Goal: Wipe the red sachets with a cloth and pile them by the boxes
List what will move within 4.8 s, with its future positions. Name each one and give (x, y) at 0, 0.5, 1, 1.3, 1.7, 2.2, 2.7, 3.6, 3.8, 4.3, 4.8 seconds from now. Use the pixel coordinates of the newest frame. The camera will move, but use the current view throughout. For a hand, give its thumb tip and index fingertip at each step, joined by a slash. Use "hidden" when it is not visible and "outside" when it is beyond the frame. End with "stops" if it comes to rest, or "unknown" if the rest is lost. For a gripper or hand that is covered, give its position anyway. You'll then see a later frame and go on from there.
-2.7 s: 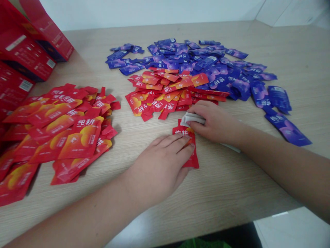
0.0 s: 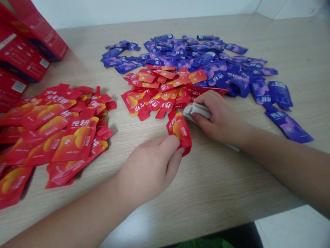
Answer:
white cloth: (196, 111) (192, 120) (191, 121) (193, 122) (193, 121) (193, 120) (192, 126) (191, 134) (187, 137) stops
red sachet: (179, 134) (181, 135) (176, 138) (177, 140) (178, 139) (177, 137) (177, 138) (180, 143) stops
left hand: (178, 151)/(176, 158) (183, 160)/(174, 130) (187, 160)/(177, 127) (182, 168)/(180, 126) (175, 159)/(183, 134) (173, 152)/(185, 131) (175, 152)/(187, 133) (182, 159)/(186, 140) (182, 162)/(186, 147) (186, 163)/(188, 143) (188, 162)/(187, 142)
right hand: (193, 116)/(190, 110) (189, 127)/(184, 120) (190, 128)/(184, 121) (190, 128)/(185, 122) (190, 128)/(185, 121) (189, 128)/(186, 122) (187, 139)/(180, 123) (190, 167)/(175, 132) (191, 167)/(174, 134) (196, 167)/(176, 134) (195, 166)/(176, 134)

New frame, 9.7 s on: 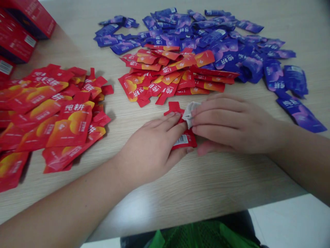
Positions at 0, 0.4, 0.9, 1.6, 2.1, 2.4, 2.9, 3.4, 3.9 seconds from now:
white cloth: (191, 114) (203, 116) (199, 115) (195, 112) (196, 117) (200, 117) (191, 173) (194, 120) (189, 144)
red sachet: (181, 132) (181, 132) (181, 133) (181, 133) (183, 132) (183, 132) (186, 131) (186, 140) (185, 138)
left hand: (190, 148)/(187, 128) (190, 148)/(188, 127) (190, 147)/(188, 126) (190, 148)/(188, 125) (185, 142)/(187, 133) (183, 143)/(183, 117) (189, 169)/(189, 116) (187, 153)/(180, 112) (188, 159)/(175, 112)
right hand: (200, 151)/(196, 138) (207, 154)/(223, 157) (200, 154)/(209, 148) (201, 148)/(207, 143) (197, 126)/(185, 115) (202, 125)/(189, 112) (195, 168)/(180, 170) (196, 126)/(187, 121) (190, 145)/(180, 147)

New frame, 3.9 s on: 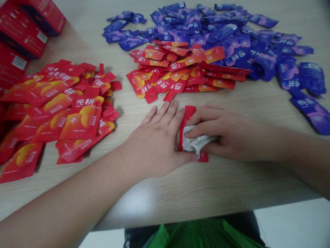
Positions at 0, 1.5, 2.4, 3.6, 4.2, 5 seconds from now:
white cloth: (196, 141) (195, 113) (199, 114) (197, 109) (209, 94) (206, 98)
red sachet: (192, 135) (192, 136) (200, 134) (202, 130) (183, 118) (107, 108)
left hand: (195, 156)/(183, 109) (194, 164)/(182, 105) (197, 168)/(186, 110) (199, 151)/(187, 106) (183, 142)/(193, 124) unknown
right hand: (198, 142)/(188, 144) (199, 118)/(189, 113) (201, 119)/(193, 115) (198, 114)/(189, 109) (202, 93)/(205, 93) (200, 100)/(200, 96)

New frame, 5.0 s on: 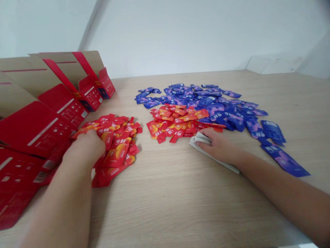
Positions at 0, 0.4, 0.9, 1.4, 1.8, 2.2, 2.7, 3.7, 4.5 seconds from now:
white cloth: (201, 141) (200, 143) (199, 144) (199, 143) (199, 143) (197, 143) (199, 157) (199, 152) (198, 153)
red sachet: (135, 145) (107, 140) stops
red sachet: (153, 129) (153, 129) (155, 127) (160, 131) (181, 157) (205, 181) (189, 161) (197, 165) (196, 169)
right hand: (197, 143)/(197, 140) (196, 145)/(195, 140) (197, 147)/(193, 141) (196, 146)/(192, 140) (196, 146)/(192, 141) (197, 145)/(192, 140) (201, 161)/(194, 154) (200, 154)/(195, 149) (200, 157)/(191, 152)

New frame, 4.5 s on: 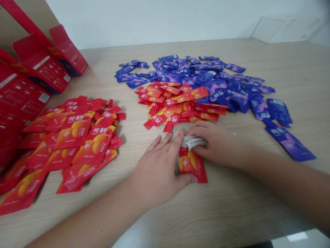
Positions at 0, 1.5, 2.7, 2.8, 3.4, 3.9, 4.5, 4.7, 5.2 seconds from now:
white cloth: (193, 142) (199, 165) (197, 173) (196, 168) (195, 138) (202, 171) (203, 175) (204, 179) (199, 179)
red sachet: (191, 163) (189, 156) (186, 156) (186, 154) (195, 154) (188, 151) (188, 150) (187, 150) (185, 154)
left hand: (193, 179)/(182, 134) (193, 184)/(182, 134) (193, 182)/(183, 136) (193, 184)/(184, 136) (193, 173)/(185, 137) (183, 173)/(185, 138) (182, 165)/(188, 142) (181, 169)/(190, 144) (187, 180)/(186, 138)
right hand: (195, 145)/(185, 141) (201, 170)/(192, 165) (200, 178)/(192, 179) (198, 170)/(191, 172) (196, 140)/(189, 137) (208, 174)/(195, 177) (211, 177)/(195, 180) (210, 180)/(197, 184) (207, 179)/(194, 180)

